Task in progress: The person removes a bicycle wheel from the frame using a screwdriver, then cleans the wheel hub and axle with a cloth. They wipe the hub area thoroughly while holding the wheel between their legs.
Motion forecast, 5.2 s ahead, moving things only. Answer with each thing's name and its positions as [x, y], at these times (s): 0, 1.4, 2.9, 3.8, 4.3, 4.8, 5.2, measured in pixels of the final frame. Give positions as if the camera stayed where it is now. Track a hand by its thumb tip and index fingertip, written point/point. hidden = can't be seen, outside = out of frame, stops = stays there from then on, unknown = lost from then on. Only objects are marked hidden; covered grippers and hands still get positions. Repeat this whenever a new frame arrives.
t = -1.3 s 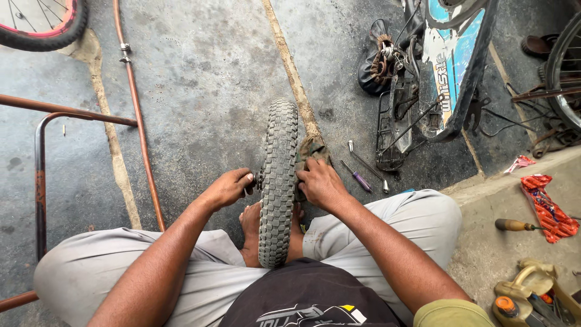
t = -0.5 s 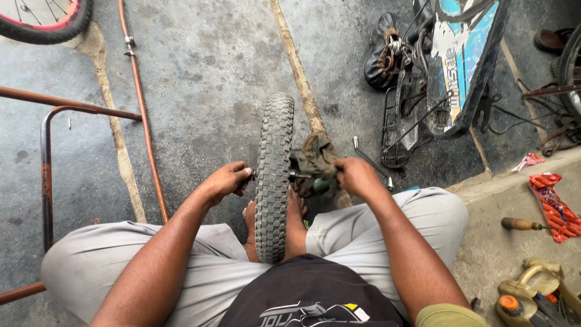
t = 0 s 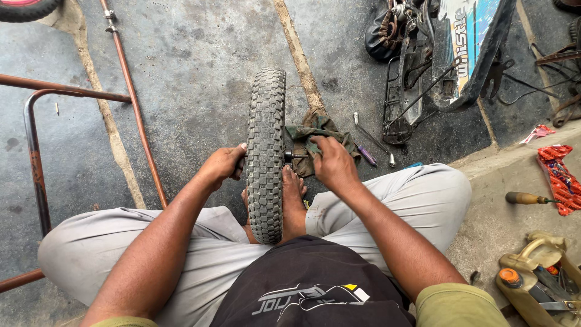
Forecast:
small bicycle wheel with knobby tire: [267, 154] [270, 99] [244, 137] [244, 140] [244, 153] [257, 154] [259, 152]
dirty olive-green cloth: [313, 141] [313, 141] [313, 141] [326, 150] [308, 160] [293, 169] [285, 171]
left hand: [247, 146]/[243, 164] [237, 19]/outside [237, 141]/[193, 113] [238, 152]/[194, 121] [253, 173]/[202, 142] [225, 152]/[225, 141] [231, 159]/[229, 158]
right hand: [316, 156]/[315, 140] [349, 157]/[363, 134] [353, 142]/[355, 132] [339, 150]/[348, 138] [319, 146]/[320, 137] [297, 165]/[292, 150] [298, 155]/[297, 153]

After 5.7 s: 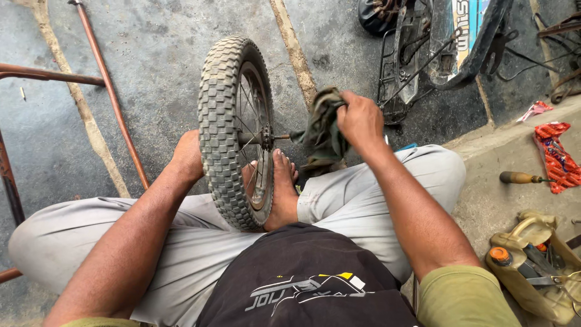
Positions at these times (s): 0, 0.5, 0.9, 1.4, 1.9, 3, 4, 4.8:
small bicycle wheel with knobby tire: [237, 134] [230, 133] [232, 134] [210, 130] [209, 132] [214, 129] [238, 134] [227, 132]
dirty olive-green cloth: [322, 132] [281, 102] [289, 131] [274, 141] [305, 144] [295, 130] [280, 138] [284, 111]
left hand: [222, 150]/[220, 147] [221, 146]/[221, 137] [218, 148]/[218, 145] [209, 138]/[208, 140] [210, 139]/[208, 141] [213, 136]/[209, 142] [222, 148]/[218, 147] [218, 149]/[219, 142]
right hand: [340, 110]/[341, 100] [285, 149]/[274, 134] [277, 128]/[276, 131] [281, 138]/[273, 121] [271, 147]/[259, 135] [298, 137]/[293, 129] [277, 136]/[277, 135] [280, 145]/[272, 131]

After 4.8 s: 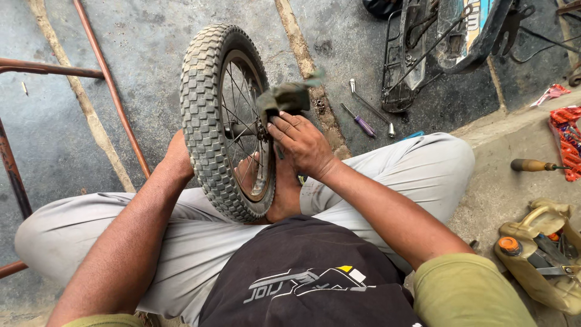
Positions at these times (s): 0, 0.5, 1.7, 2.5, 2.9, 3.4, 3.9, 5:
small bicycle wheel with knobby tire: [228, 124] [226, 124] [216, 123] [221, 123] [220, 123] [236, 124] [243, 128] [225, 122]
dirty olive-green cloth: [284, 102] [277, 106] [286, 114] [284, 131] [303, 130] [291, 112] [290, 137] [290, 110]
left hand: [218, 143]/[220, 135] [213, 128]/[219, 128] [211, 135]/[211, 134] [213, 132]/[218, 136] [209, 131]/[216, 129] [218, 141]/[216, 139] [218, 141]/[214, 141] [215, 135]/[220, 130]
right hand: [281, 137]/[273, 123] [271, 124]/[269, 120] [279, 140]/[267, 132] [292, 123]/[284, 120] [314, 126]/[314, 126] [283, 136]/[282, 134] [283, 120]/[283, 127] [281, 140]/[269, 122]

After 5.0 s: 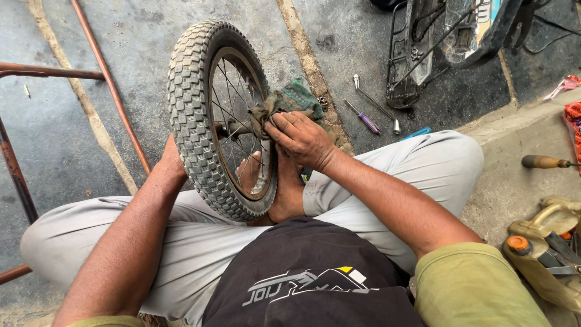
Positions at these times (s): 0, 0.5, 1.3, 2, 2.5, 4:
small bicycle wheel with knobby tire: [223, 122] [224, 126] [212, 127] [222, 122] [235, 121] [273, 96]
dirty olive-green cloth: [287, 107] [289, 123] [286, 109] [283, 126] [305, 121] [305, 129]
left hand: [213, 135]/[218, 130] [217, 141]/[217, 137] [207, 138]/[213, 135] [218, 135]/[218, 132] [218, 143]/[217, 136] [294, 54]/[269, 17]
right hand: [279, 138]/[266, 120] [271, 119]/[271, 124] [270, 142]/[264, 136] [291, 111]/[285, 107] [334, 94]/[336, 97] [562, 263]/[564, 261]

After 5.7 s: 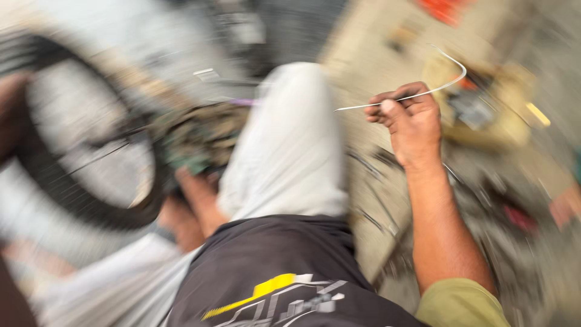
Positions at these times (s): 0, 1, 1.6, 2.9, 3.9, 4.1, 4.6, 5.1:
small bicycle wheel with knobby tire: hidden [63, 180] [79, 182] [69, 193] [99, 173] [110, 150] [119, 131] [119, 122]
thin bent wire spoke: [428, 89] [171, 96] [180, 105] [194, 108] [210, 118] [201, 108] [165, 159] [186, 118]
right hand: [384, 108]/[395, 100] [162, 123]/[167, 119] [158, 133]/[167, 125] [163, 144]/[173, 142] [181, 137]/[184, 137] [163, 134]/[160, 127] [143, 149]/[130, 149] [154, 112]/[147, 116]

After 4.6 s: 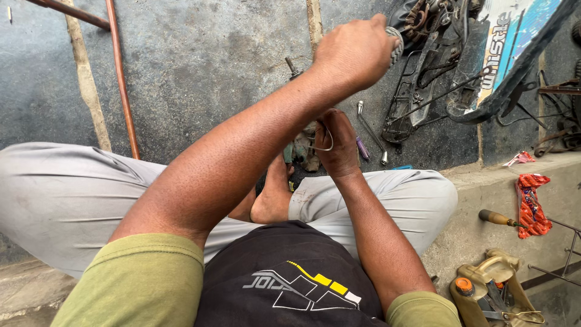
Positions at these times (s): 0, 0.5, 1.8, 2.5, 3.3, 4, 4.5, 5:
small bicycle wheel with knobby tire: [318, 93] [323, 88] [319, 91] [322, 85] [318, 94] [291, 98] [254, 104] [253, 98]
dirty olive-green cloth: [307, 150] [307, 150] [307, 150] [307, 150] [307, 150] [307, 150] [332, 150] [336, 142]
thin bent wire spoke: [327, 142] [376, 138] [376, 84] [346, 118] [349, 123] [351, 127] [354, 140] hidden
left hand: [393, 38]/[372, 33] [401, 36]/[381, 29] [389, 33]/[371, 21] [379, 15]/outside [372, 66]/[368, 9] [308, 56]/[278, 1] [246, 72]/[201, 27] [246, 67]/[198, 22]
right hand: [321, 120]/[318, 113] [360, 112]/[355, 110] [334, 98]/[341, 83] [325, 140]/[327, 133] [321, 120]/[323, 113] [331, 128]/[335, 125] [302, 130]/[309, 123] [271, 115]/[270, 113]

